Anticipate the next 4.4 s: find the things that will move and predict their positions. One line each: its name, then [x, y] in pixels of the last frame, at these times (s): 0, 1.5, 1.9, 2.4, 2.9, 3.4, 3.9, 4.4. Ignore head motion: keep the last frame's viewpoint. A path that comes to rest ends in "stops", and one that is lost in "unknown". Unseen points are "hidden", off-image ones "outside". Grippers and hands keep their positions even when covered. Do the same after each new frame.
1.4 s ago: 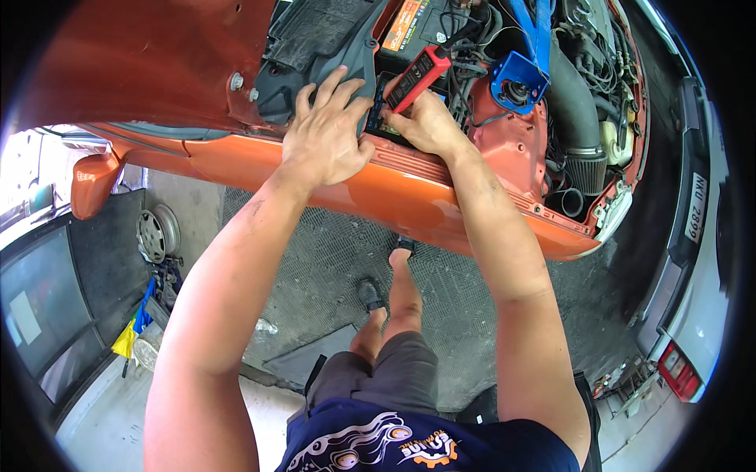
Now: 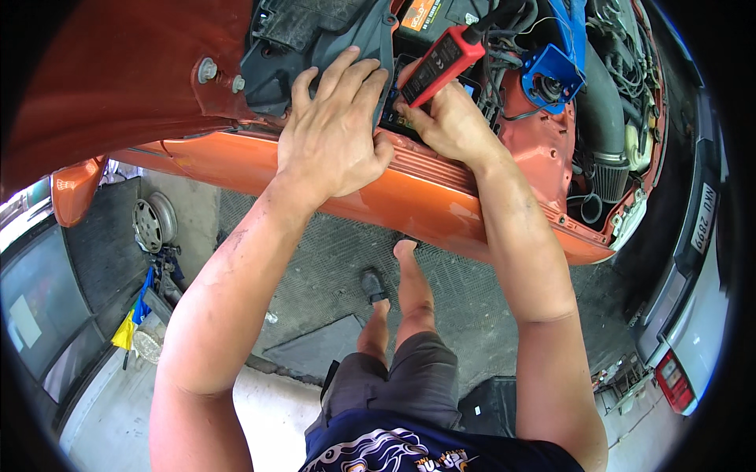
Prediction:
red circuit tester probe: [441, 66] [459, 66] [455, 63] [446, 64] [436, 64] [425, 69] [432, 66] [433, 77]

